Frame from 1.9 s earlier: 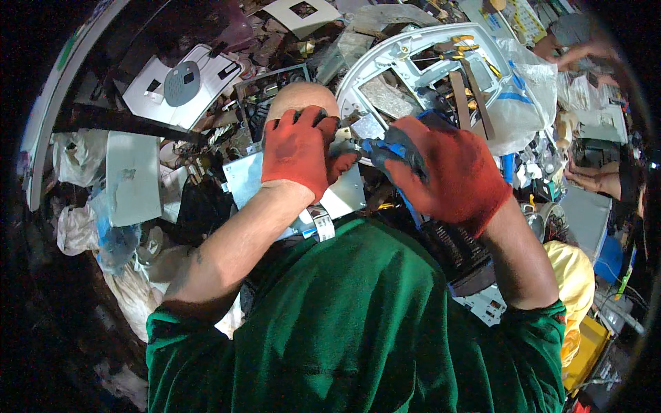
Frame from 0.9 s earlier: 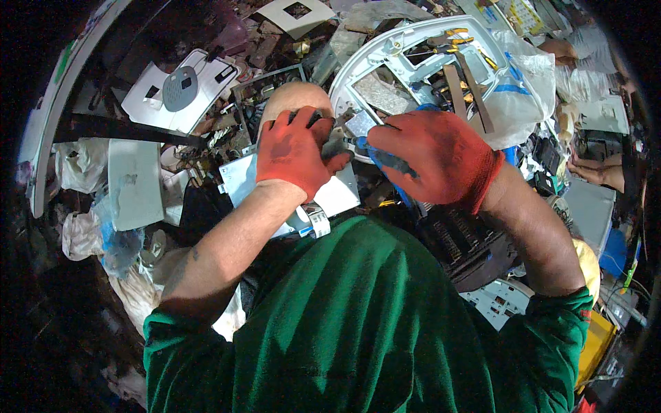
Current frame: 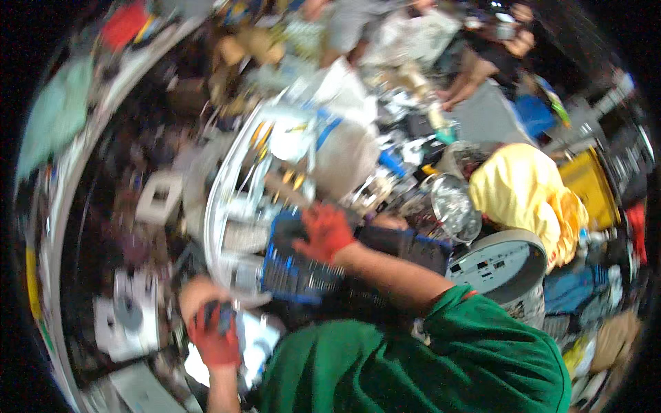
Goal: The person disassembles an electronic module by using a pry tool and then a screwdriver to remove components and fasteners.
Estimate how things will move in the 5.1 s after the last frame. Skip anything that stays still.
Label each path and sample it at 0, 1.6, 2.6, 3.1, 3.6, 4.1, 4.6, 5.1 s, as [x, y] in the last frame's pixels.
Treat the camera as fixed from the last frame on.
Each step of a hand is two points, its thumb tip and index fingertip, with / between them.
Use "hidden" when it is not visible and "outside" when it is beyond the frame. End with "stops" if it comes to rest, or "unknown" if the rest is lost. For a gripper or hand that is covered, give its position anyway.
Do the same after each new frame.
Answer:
silver metal electronic module: [245, 346] hidden [243, 362] [242, 348] [242, 349] [234, 348] [247, 324] hidden
black and blue screwdriver bit case: [346, 263] [316, 260] [316, 260] [315, 271] [306, 263] [301, 248] [307, 235] [307, 235]
left hand: [230, 321]/[217, 307] [207, 311]/[208, 296] [238, 323]/[225, 303] [228, 318]/[219, 306] [230, 317]/[221, 304] [229, 319]/[214, 309] [219, 307]/[212, 296] [224, 302]/[215, 288]
right hand: [299, 244]/[309, 214] [218, 333]/[204, 307] [233, 329]/[224, 311] [274, 237]/[277, 216] [264, 215]/[266, 200] [239, 188]/[245, 185] [203, 319]/[203, 294] [215, 326]/[202, 302]

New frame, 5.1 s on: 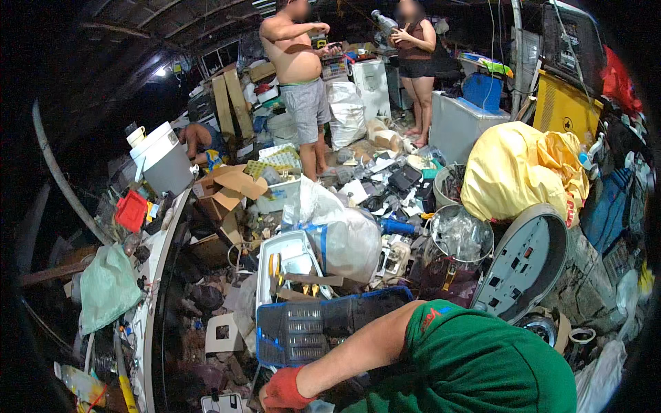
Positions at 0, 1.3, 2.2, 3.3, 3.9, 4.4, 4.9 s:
silver metal electronic module: hidden [312, 412] [312, 411] outside outside outside outside
blue and black screwdriver: hidden [255, 383] [256, 382] [310, 360] [319, 349] [318, 380] [323, 395]
left hand: [290, 396]/[281, 389] [277, 396]/[275, 387] [279, 405]/[275, 397] [275, 401]/[266, 398] [282, 371]/[271, 365] outside/[259, 409] outside/[269, 412]
right hand: [283, 412]/[271, 400] [280, 403]/[276, 399] [282, 407]/[266, 405] [330, 351]/[321, 344] [340, 340]/[336, 340] [338, 373]/[325, 361] [340, 393]/[320, 382]

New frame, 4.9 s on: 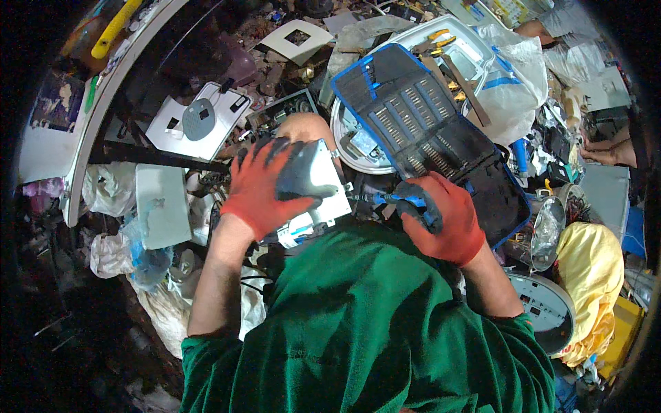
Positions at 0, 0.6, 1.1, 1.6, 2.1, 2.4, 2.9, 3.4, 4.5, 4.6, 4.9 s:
silver metal electronic module: [308, 194] [298, 189] [298, 190] [298, 190] [299, 188] [298, 190] [297, 190] [287, 184] [287, 183] [283, 189] [286, 195]
blue and black screwdriver: [388, 198] [380, 196] [379, 196] [379, 196] [375, 195] [366, 196] [370, 193] [371, 185] [389, 185] [401, 183] [415, 173]
left hand: [304, 202]/[285, 146] [338, 206]/[327, 154] [337, 208]/[327, 154] [337, 207]/[329, 155] [338, 206]/[332, 153] [338, 207]/[332, 154] [337, 206]/[337, 167] [333, 209]/[344, 176] [335, 188]/[330, 162] [334, 184]/[327, 158] [338, 149]/[335, 133]
right hand: [406, 217]/[408, 183] [395, 214]/[397, 183] [394, 213]/[396, 183] [395, 213]/[398, 182] [389, 214]/[392, 187] [383, 213]/[384, 199] [393, 208]/[393, 191] [388, 212]/[376, 187] [417, 215]/[410, 190] [422, 212]/[418, 185] [436, 199]/[441, 170]

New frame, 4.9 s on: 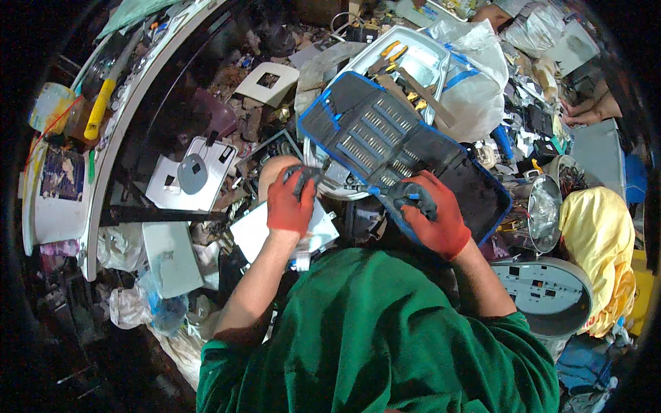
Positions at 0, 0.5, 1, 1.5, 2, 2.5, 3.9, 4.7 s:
silver metal electronic module: [275, 233] [288, 231] [284, 240] [284, 240] [284, 240] [284, 240] [285, 243] [296, 228]
blue and black screwdriver: [380, 192] [341, 225] [282, 238] [283, 241] [279, 243] [272, 248] [278, 233] [326, 210]
left hand: [312, 184]/[307, 170] [262, 246]/[235, 212] [260, 243]/[247, 225] [260, 246]/[247, 225] [264, 247]/[248, 224] [269, 249]/[246, 225] [256, 250]/[250, 238] [261, 245]/[241, 211]
right hand: [405, 212]/[403, 184] [370, 241]/[363, 212] [315, 252]/[301, 223] [317, 256]/[302, 225] [308, 256]/[294, 217] [306, 263]/[285, 250] [309, 256]/[287, 246] [359, 225]/[354, 195]

